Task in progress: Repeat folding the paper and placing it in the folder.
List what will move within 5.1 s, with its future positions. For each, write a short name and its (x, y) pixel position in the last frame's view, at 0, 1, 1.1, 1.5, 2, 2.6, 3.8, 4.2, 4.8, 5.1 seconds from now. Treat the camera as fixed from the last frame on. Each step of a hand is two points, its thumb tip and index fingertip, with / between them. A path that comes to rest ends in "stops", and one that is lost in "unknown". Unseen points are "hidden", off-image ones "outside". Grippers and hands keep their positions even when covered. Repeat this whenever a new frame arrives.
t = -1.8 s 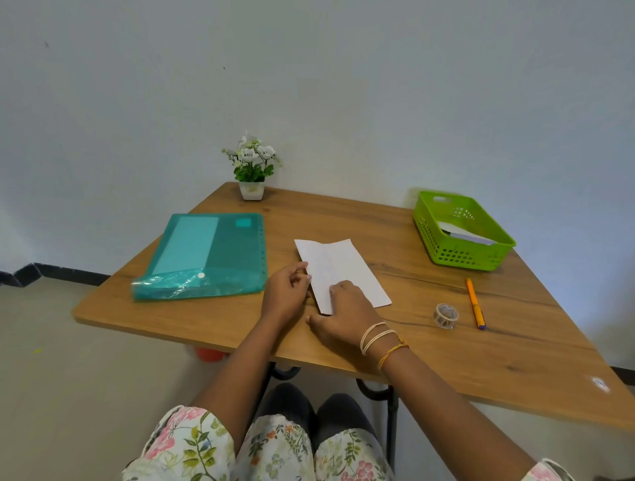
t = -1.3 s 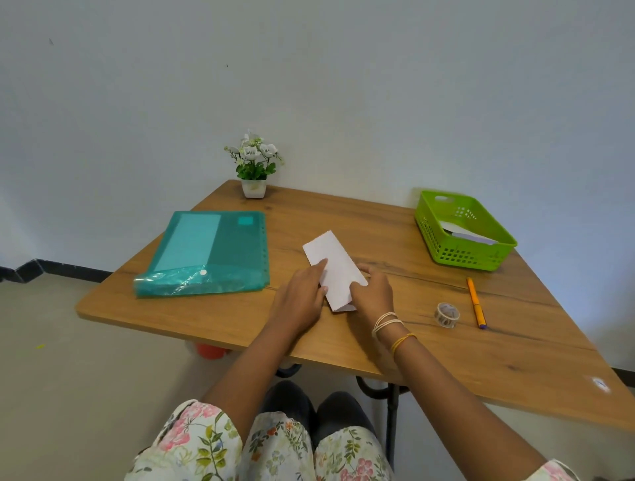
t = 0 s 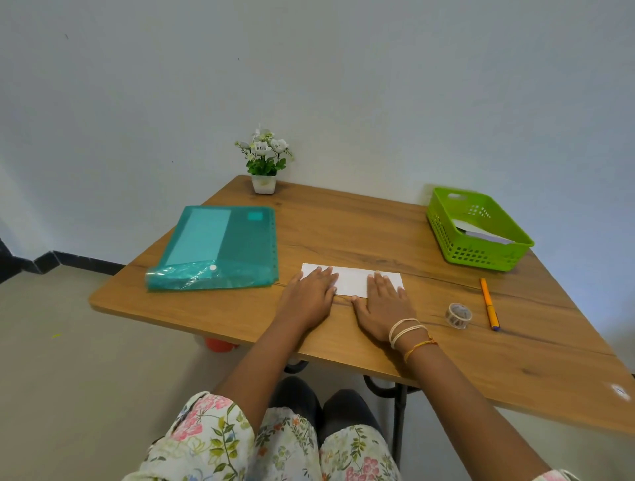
folded white paper: (352, 282) (359, 270) (353, 272) stops
teal plastic folder: (220, 248) (220, 248) (220, 248) (206, 243) (204, 244) (246, 253) (241, 249) (243, 250) (248, 252) (237, 246)
white envelope: (200, 241) (200, 241) (200, 241) (200, 241) (200, 241) (200, 241) (204, 239) (217, 247) (249, 265) (285, 266)
left hand: (333, 283)/(335, 267) (300, 277)/(303, 270) (273, 268)/(278, 260) (209, 261)/(205, 250) (191, 257)/(198, 245) (248, 285)/(245, 264) (221, 265)/(226, 258) (227, 269)/(231, 260) (238, 275)/(236, 265) (230, 271)/(229, 261)
right hand: (355, 294)/(371, 273) (337, 279)/(354, 274) (317, 280)/(329, 270) (243, 280)/(252, 259) (225, 291)/(236, 264) (318, 279)/(305, 271) (243, 270)/(251, 262) (271, 270)/(271, 266) (313, 277)/(305, 268) (353, 261)/(341, 254)

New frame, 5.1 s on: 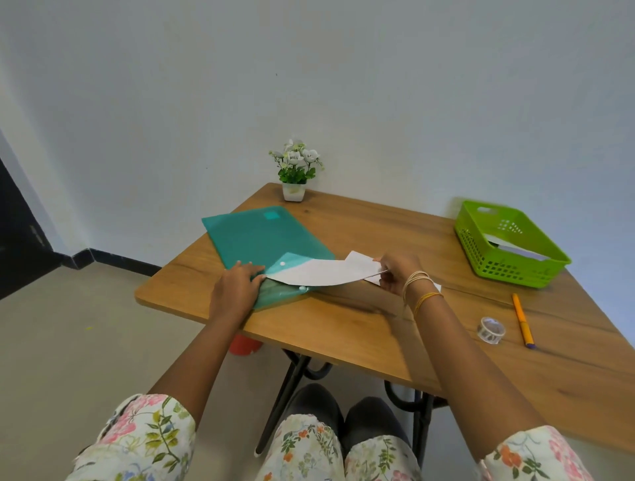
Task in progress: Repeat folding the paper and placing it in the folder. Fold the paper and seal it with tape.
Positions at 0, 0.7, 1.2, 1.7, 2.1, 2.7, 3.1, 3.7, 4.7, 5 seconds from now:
white envelope: (322, 271) (352, 235) (324, 243) (312, 251) (312, 251) (326, 253) (332, 247) (344, 246) (345, 243) (340, 242)
left hand: (263, 274)/(262, 265) (267, 267)/(266, 265) (308, 279)/(305, 257) (294, 280)/(279, 258) (266, 268)/(267, 264) (324, 281)/(330, 269) (326, 275)/(330, 263) (337, 287)/(331, 271) (335, 288)/(334, 277) (336, 288)/(333, 278)
right hand: (383, 269)/(370, 263) (412, 218)/(407, 203) (343, 258)/(330, 252) (320, 277)/(317, 274) (311, 290)/(308, 276) (335, 304)/(330, 293) (339, 295)/(339, 292) (362, 298)/(350, 295) (343, 286)/(342, 282) (340, 284)/(340, 283)

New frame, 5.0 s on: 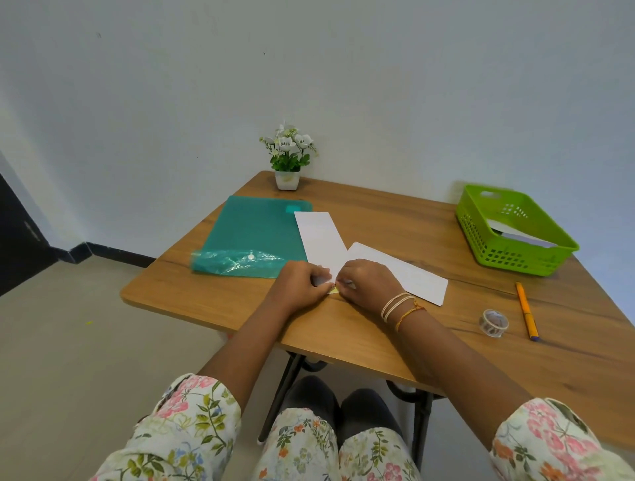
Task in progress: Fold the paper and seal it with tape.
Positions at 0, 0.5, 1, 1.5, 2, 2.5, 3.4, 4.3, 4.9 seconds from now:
folded white paper: (401, 273) (413, 276) (399, 287) (393, 283) (376, 290) (359, 285) (362, 284) (354, 285) (354, 279)
white envelope: (321, 245) (320, 243) (319, 242) (318, 239) (313, 238) (319, 238) (329, 238) (335, 242) (334, 241)
left hand: (332, 282)/(329, 271) (327, 272)/(328, 273) (320, 271)/(325, 270) (330, 274)/(329, 269) (332, 268)/(334, 265) (334, 272)/(342, 265) (335, 267)/(334, 270) (340, 271)/(342, 269) (339, 268)/(339, 267)
right hand: (336, 278)/(336, 276) (357, 263)/(364, 252) (379, 277)/(403, 267) (380, 272)/(396, 258) (365, 286)/(371, 265) (361, 293)/(365, 298) (368, 284)/(382, 286) (363, 271)/(362, 268) (355, 287)/(363, 267)

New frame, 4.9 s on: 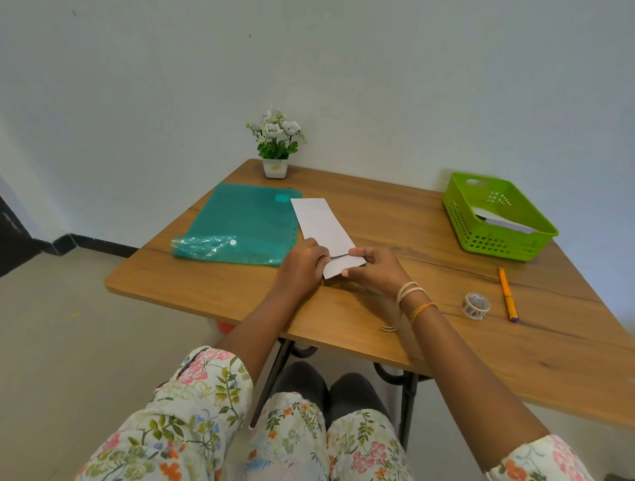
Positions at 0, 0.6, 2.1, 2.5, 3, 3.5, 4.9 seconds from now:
white envelope: (321, 228) (326, 229) (329, 232) (332, 232) (332, 234) (338, 235) (369, 274)
left hand: (326, 255)/(327, 253) (329, 258)/(332, 256) (331, 262)/(339, 254) (328, 269)/(338, 259) (328, 266)/(334, 258) (336, 275)/(334, 257) (326, 267)/(319, 263)
right hand: (342, 274)/(350, 254) (347, 260)/(355, 249) (358, 265)/(359, 259) (351, 275)/(341, 260) (367, 269)/(361, 267) (354, 257)/(359, 257) (411, 283)/(420, 281)

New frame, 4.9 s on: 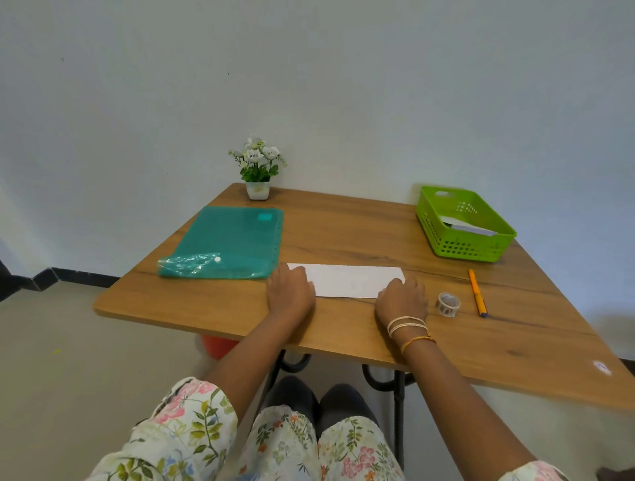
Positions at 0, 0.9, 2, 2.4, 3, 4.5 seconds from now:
small patterned tape roll: (447, 304) (365, 274) (342, 272) (340, 272) (342, 273) (377, 289)
left hand: (307, 278)/(301, 275) (354, 281)/(355, 271) (338, 274)/(346, 268) (340, 273)/(347, 271) (338, 275)/(346, 274) (371, 285)/(374, 287)
right hand: (388, 288)/(396, 286) (369, 267)/(368, 265) (342, 273)/(344, 260) (346, 270)/(343, 265) (350, 268)/(351, 271) (413, 268)/(415, 270)

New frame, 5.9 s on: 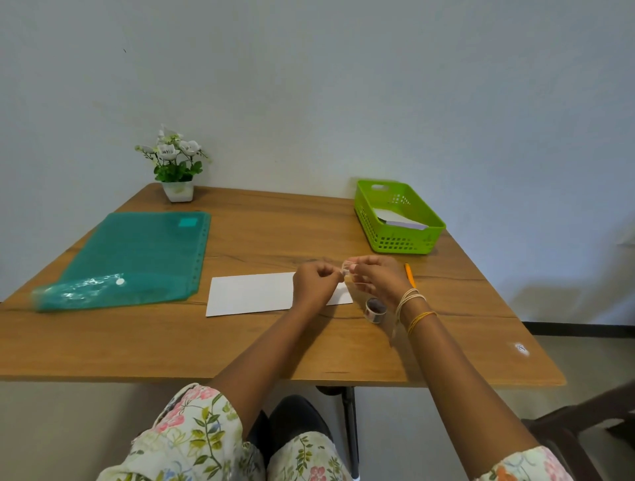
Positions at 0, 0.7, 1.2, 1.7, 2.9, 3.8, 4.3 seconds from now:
white envelope: (282, 293) (282, 293) (282, 293) (282, 293) (282, 293) (292, 290) (353, 228)
small printed tape piece: (346, 268) (337, 274) (335, 274) (334, 277) (335, 277) (306, 238) (335, 194)
left hand: (341, 271)/(343, 274) (329, 283)/(320, 273) (326, 282)/(327, 276) (328, 282)/(327, 276) (333, 285)/(318, 267) (294, 252)/(281, 257) (344, 219)/(344, 231)
right hand: (352, 268)/(346, 265) (337, 272)/(337, 274) (337, 275)/(338, 274) (337, 275)/(339, 272) (339, 285)/(337, 277) (340, 261)/(339, 259) (359, 233)/(358, 234)

